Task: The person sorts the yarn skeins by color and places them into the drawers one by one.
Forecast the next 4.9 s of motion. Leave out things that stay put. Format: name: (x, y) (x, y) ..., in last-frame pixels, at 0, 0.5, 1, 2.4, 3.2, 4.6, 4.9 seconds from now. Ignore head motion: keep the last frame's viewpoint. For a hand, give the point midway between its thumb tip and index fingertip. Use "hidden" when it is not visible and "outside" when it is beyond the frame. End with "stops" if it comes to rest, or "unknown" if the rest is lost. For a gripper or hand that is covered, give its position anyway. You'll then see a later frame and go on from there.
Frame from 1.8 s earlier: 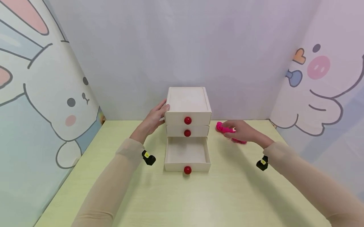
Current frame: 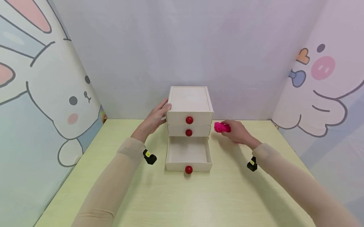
long bright pink yarn skein: (224, 128) (219, 137) (204, 145) (181, 153) stops
right hand: (223, 129) (218, 140) (201, 148) (177, 156) (195, 148) (241, 134) (240, 137)

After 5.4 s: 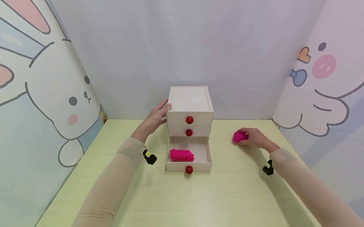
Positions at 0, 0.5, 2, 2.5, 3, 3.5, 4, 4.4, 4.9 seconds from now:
round magenta yarn skein: (240, 137) (230, 138) (195, 154) stops
right hand: (239, 140) (229, 141) (195, 158) (192, 159) (203, 149) (219, 157) (219, 175) (206, 180) (192, 177)

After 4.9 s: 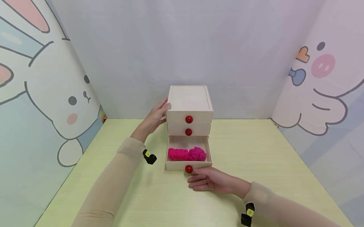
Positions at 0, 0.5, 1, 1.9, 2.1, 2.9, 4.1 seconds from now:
long bright pink yarn skein: (179, 154) (179, 154) (179, 153) (179, 146) (179, 144) (180, 138) hidden
round magenta yarn skein: (197, 154) (197, 154) (198, 152) (197, 146) (197, 144) (197, 138) hidden
white drawer with red knob: (189, 158) (189, 158) (189, 157) (188, 151) (189, 149) (189, 144) (188, 141)
right hand: (192, 176) (188, 173) (187, 170) (187, 161) (187, 158) (187, 150) (187, 145)

